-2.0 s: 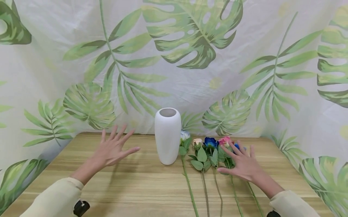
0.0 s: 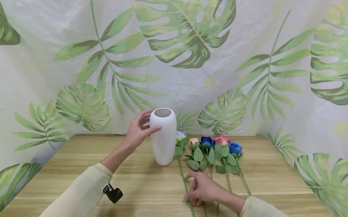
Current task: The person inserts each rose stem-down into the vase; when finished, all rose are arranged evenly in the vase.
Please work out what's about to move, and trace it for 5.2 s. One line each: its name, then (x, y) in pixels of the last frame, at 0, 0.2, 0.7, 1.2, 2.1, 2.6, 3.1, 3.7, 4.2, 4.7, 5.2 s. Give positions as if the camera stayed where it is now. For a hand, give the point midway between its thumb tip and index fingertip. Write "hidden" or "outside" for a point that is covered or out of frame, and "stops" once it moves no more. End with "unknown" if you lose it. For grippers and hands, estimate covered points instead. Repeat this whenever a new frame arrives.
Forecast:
pale blue-white rose: (181, 168) (181, 168) (181, 168) (184, 168) (191, 152) (193, 149) (196, 139) (210, 120) (223, 111) (224, 106) (224, 104)
right hand: (177, 186) (176, 187) (178, 183) (181, 183) (185, 163) (186, 160) (186, 156) (193, 140) (201, 124) (200, 119) (200, 116)

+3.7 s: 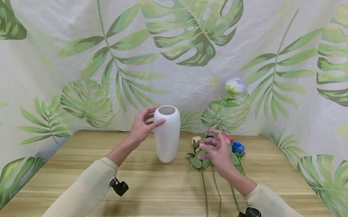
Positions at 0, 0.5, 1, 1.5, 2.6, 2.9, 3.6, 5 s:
pale blue-white rose: (214, 119) (227, 110) (228, 106) (229, 103) (234, 91) (231, 89) (230, 72) (203, 73)
right hand: (197, 138) (205, 123) (204, 117) (204, 115) (209, 101) (207, 96) (202, 86) (178, 96)

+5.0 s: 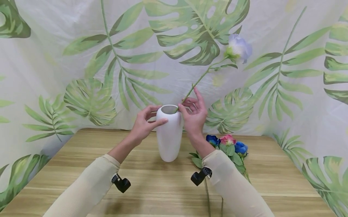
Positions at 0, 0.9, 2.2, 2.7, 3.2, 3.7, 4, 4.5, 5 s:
pale blue-white rose: (207, 72) (200, 73) (194, 74) (190, 79) (189, 81) (189, 83) (187, 84) (183, 87) (181, 91)
right hand: (181, 96) (181, 90) (178, 90) (178, 92) (178, 91) (179, 91) (177, 91) (175, 91) (174, 92)

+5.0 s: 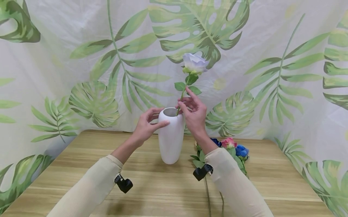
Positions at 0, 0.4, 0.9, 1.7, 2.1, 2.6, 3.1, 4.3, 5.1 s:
pale blue-white rose: (183, 94) (182, 95) (180, 100) (181, 103) (171, 108) stops
peach rose: (200, 163) (200, 163) (200, 163) (200, 163) (200, 163) (200, 163) (200, 163) (206, 173) (205, 161)
right hand: (176, 94) (175, 96) (174, 100) (173, 108) (177, 114) (189, 128) (198, 162) (196, 179) (198, 170)

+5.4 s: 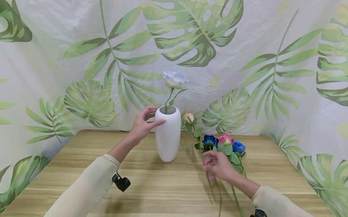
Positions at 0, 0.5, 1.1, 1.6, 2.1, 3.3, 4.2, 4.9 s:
peach rose: (201, 149) (198, 144) (199, 134) (203, 125) (209, 121) (208, 113) (206, 115) (211, 106)
right hand: (196, 161) (194, 155) (194, 148) (194, 143) (196, 137) (197, 128) (198, 126) (199, 117)

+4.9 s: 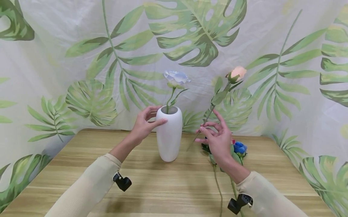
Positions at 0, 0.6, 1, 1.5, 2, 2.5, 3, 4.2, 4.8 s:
peach rose: (214, 107) (221, 100) (223, 99) (226, 98) (224, 95) (217, 93) (208, 91) (194, 88) (187, 89)
right hand: (200, 117) (203, 109) (205, 105) (207, 102) (204, 98) (198, 98) (189, 97) (179, 97) (175, 97)

